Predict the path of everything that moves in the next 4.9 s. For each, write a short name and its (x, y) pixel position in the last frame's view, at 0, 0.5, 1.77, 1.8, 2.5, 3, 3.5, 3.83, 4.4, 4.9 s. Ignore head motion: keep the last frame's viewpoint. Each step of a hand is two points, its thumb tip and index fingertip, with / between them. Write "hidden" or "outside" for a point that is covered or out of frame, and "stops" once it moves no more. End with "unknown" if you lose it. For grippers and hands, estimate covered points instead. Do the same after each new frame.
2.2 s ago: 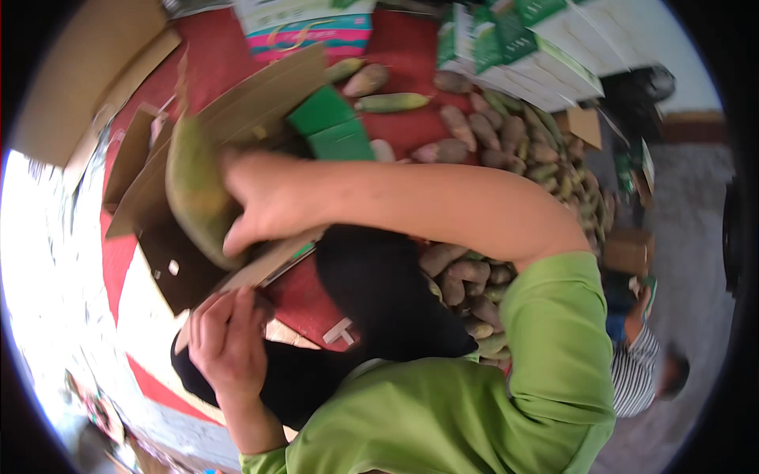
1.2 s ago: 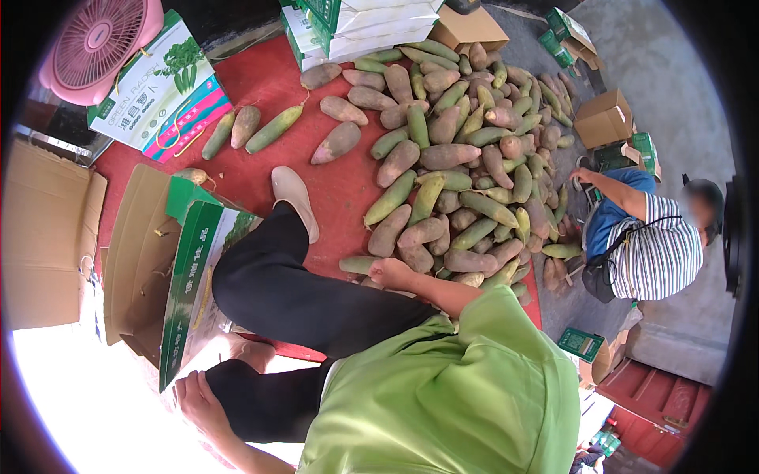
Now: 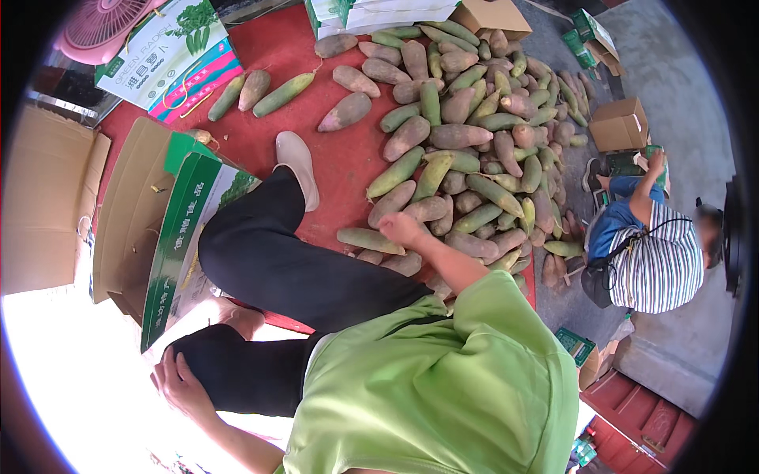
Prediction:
yellowish green radish: (431, 178) (431, 178) (426, 184) (425, 184) (431, 189) (435, 186) (285, 50) (176, 218) (183, 247) (183, 247)
left hand: (176, 357)/(167, 350) (161, 351)/(143, 339) (156, 317)/(145, 306) (156, 317)/(145, 305) (171, 316)/(156, 303) (177, 316)/(162, 303) (179, 317)/(163, 304) (177, 317)/(162, 305) (163, 317)/(153, 304) (158, 322)/(151, 310)
right hand: (382, 226)/(381, 226) (450, 163)/(466, 153) (425, 174)/(440, 166) (426, 174)/(440, 166) (431, 173)/(443, 166) (440, 180)/(447, 165) (346, 32)/outside (153, 187)/(139, 165) (396, 212)/(395, 207) (372, 197)/(369, 194)

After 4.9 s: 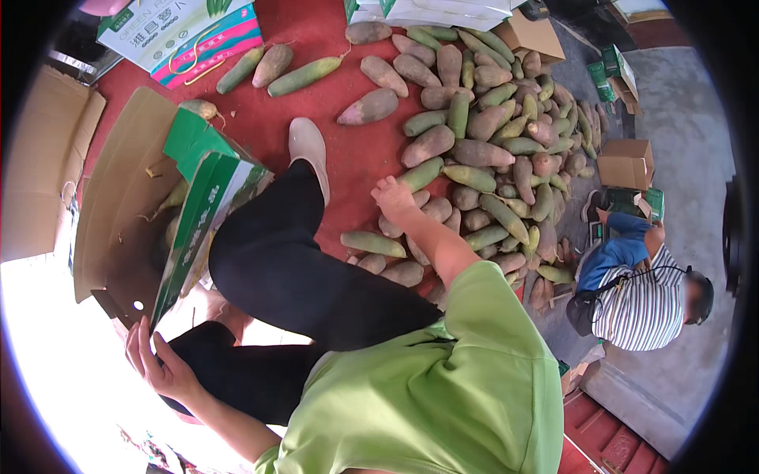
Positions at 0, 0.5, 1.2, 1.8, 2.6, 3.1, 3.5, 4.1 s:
green and white cardboard box: (166, 213) (165, 206) (142, 243) (132, 268) (127, 270) (130, 269) (132, 268) (145, 270)
green radish with long root: (419, 175) (420, 178) (404, 140) (370, 69) (124, 204) (152, 199) (169, 210) (168, 212)
left hand: (151, 334)/(143, 320) (153, 333)/(144, 319) (170, 329)/(153, 316) (166, 327)/(150, 317) (163, 328)/(148, 321) unknown
right hand: (383, 201)/(379, 197) (383, 205)/(383, 204) (426, 174)/(422, 172) (432, 33)/(421, 27) (64, 150)/(59, 164) (106, 170)/(106, 180) (128, 218)/(124, 213) (335, 127)/(333, 121)

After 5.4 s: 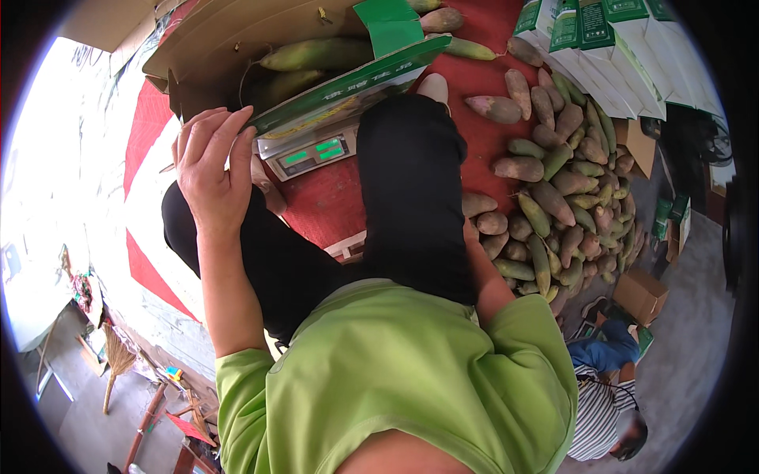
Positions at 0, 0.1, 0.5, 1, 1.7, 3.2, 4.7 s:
green and white cardboard box: (296, 69) (293, 72) (285, 75) (291, 65) (270, 62) (112, 266) hidden
left hand: (249, 131)/(247, 112) (249, 133)/(246, 114) (242, 136)/(237, 118) (260, 132)/(255, 114) (265, 137)/(258, 108) (141, 322)/(142, 324) (235, 207)/(238, 189)
right hand: (446, 215)/(444, 221) (446, 215)/(444, 218) (444, 212)/(439, 213) (464, 167)/(462, 157) outside (90, 182)/(87, 175) outside

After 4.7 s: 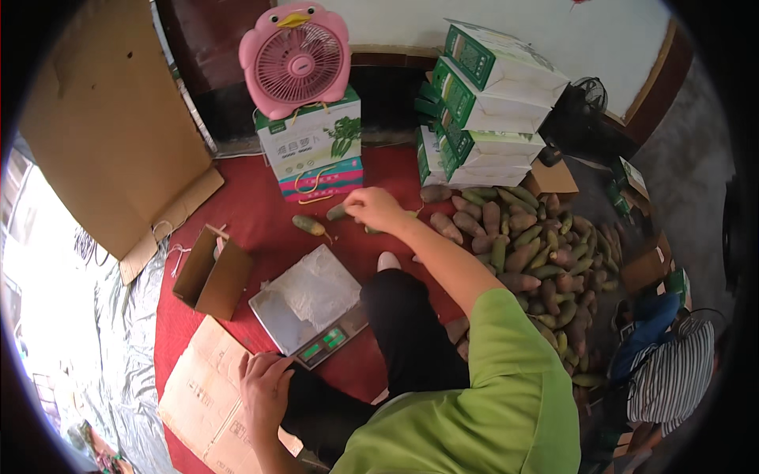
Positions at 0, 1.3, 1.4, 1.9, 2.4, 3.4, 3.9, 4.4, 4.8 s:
left hand: (290, 372)/(289, 361) (321, 325)/(320, 319) (322, 325)/(321, 319) (321, 325)/(320, 318) (321, 327)/(320, 320) (323, 327)/(322, 322) (321, 324)/(319, 320) (318, 328)/(317, 322) (310, 335)/(309, 328)
right hand: (349, 209)/(347, 208) (490, 80)/(493, 64) (490, 82)/(493, 65) (492, 98)/(490, 83) (515, 101)/(518, 96) (516, 83)/(521, 70) (480, 60)/(488, 45) (513, 83)/(515, 66) (507, 78)/(507, 62)

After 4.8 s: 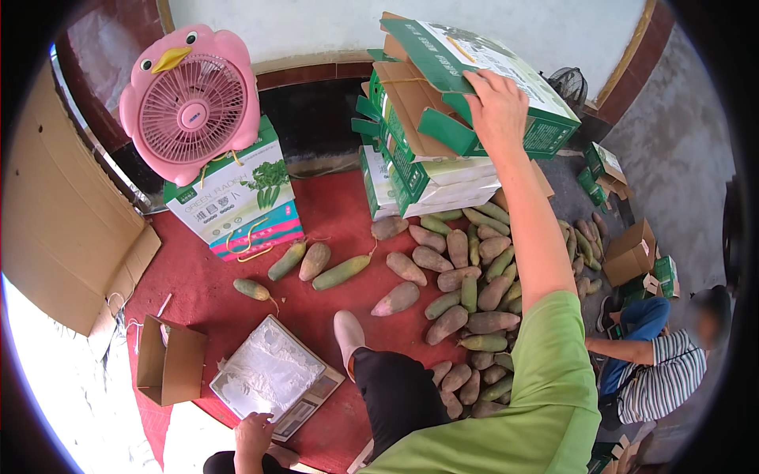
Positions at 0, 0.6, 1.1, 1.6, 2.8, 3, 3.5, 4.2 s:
green and white cardboard box: (480, 89) (519, 82) (221, 372) (219, 404) (242, 411) (247, 411) (245, 402) (261, 402)
left hand: (273, 426)/(270, 418) (270, 436)/(267, 427) (214, 446)/(179, 432) (226, 467)/(223, 467) (250, 464)/(250, 452) (251, 465)/(248, 446) (241, 453)/(235, 433) (251, 472)/(248, 449)
right hand: (472, 93)/(471, 70) (655, 96)/(640, 85) (287, 289)/(280, 275) (221, 347)/(216, 340) (289, 379)/(282, 366) (330, 346)/(309, 324) (290, 329)/(277, 305) (329, 345)/(317, 314)

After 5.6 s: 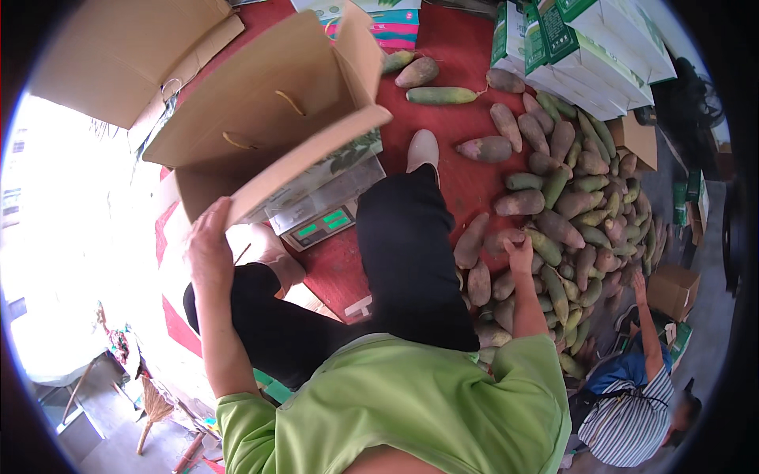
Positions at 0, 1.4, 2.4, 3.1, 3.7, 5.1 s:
green and white cardboard box: (279, 142) (269, 181) (288, 164) (285, 171) (271, 174) (292, 169)
purple-brown radish: (503, 241) (301, 166) hidden (341, 168) stops
long purple-brown radish: (471, 239) (471, 239) (471, 239) (481, 189) (493, 83) (296, 177)
left hand: (215, 226)/(225, 200) (250, 261)/(251, 235) (228, 255)/(242, 224) (232, 257)/(242, 232) (242, 253)/(249, 227) (228, 254)/(242, 223)
right hand: (503, 239)/(515, 229) (323, 179)/(303, 160) (465, 157)/(470, 146) (454, 238)/(473, 235) (494, 120)/(517, 65) (406, 89)/(399, 64)

